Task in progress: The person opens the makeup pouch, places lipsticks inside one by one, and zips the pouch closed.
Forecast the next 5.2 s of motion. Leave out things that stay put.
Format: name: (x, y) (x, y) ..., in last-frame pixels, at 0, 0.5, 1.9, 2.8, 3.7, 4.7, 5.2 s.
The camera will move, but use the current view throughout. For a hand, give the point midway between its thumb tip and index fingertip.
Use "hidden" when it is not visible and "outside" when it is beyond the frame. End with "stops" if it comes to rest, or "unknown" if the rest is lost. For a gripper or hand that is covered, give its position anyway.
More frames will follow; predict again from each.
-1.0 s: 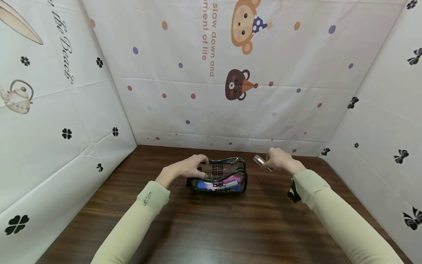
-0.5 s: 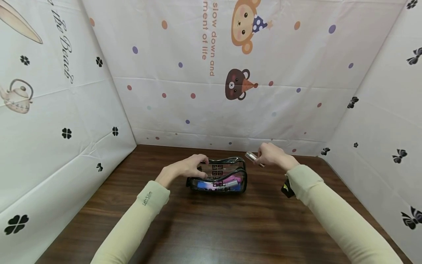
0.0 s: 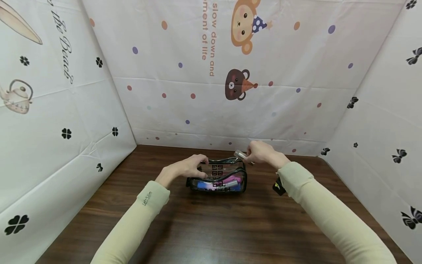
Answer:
silver lipstick: (243, 158) (231, 158) (211, 172) hidden hidden hidden hidden
black and gold lipstick: hidden hidden (297, 186) (297, 186) (298, 187) (281, 171) (272, 165)
right hand: (249, 162) (237, 163) (218, 174) (274, 165) (301, 190) (286, 173) (277, 167)

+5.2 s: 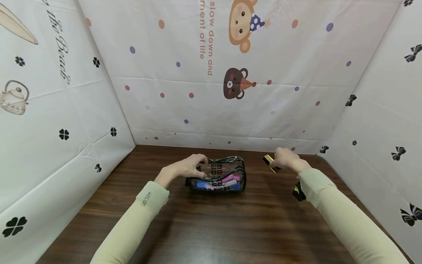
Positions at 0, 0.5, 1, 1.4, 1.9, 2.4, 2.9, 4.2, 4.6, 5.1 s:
black and gold lipstick: (271, 164) (259, 159) (246, 157) (230, 157) (217, 165) (217, 176) stops
right hand: (276, 166) (264, 160) (252, 158) (237, 160) (223, 169) (232, 161) (250, 176) (252, 179) stops

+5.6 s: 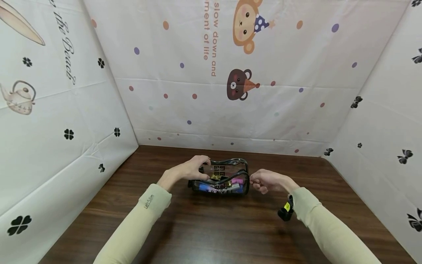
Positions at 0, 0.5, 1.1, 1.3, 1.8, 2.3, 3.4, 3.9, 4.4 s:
clear makeup pouch with black trim: (221, 178) (222, 179) (222, 179) (223, 179) (223, 180) (223, 181) (237, 193) (239, 195) (241, 196)
black and gold lipstick: (220, 179) hidden hidden hidden hidden hidden (233, 187) hidden hidden
left hand: (211, 172) (220, 171) (223, 172) (224, 172) (227, 171) (225, 170) (234, 158) (233, 161) (233, 162)
right hand: (254, 184) (254, 182) (252, 172) (252, 170) (249, 167) (249, 162) (235, 159) stops

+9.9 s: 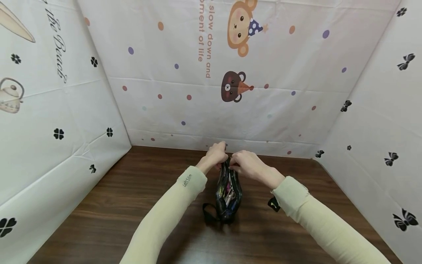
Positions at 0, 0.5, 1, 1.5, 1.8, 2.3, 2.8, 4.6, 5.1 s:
left hand: (226, 153) (226, 150) (227, 149) (226, 149) (225, 148) (224, 147) (227, 149) (236, 181) (235, 181)
right hand: (233, 171) (233, 168) (234, 173) (234, 173) (233, 173) (233, 178) (233, 178) (235, 182) unknown

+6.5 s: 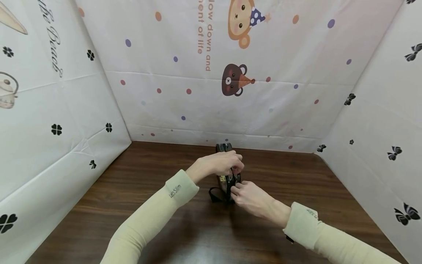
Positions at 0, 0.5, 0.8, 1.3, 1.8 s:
clear makeup pouch with black trim: (227, 179) (228, 177) (230, 177) (228, 181) (226, 188)
left hand: (233, 174) (232, 165) (232, 163) (227, 163) (230, 171)
right hand: (237, 197) (239, 196) (249, 179) (263, 163) (271, 160)

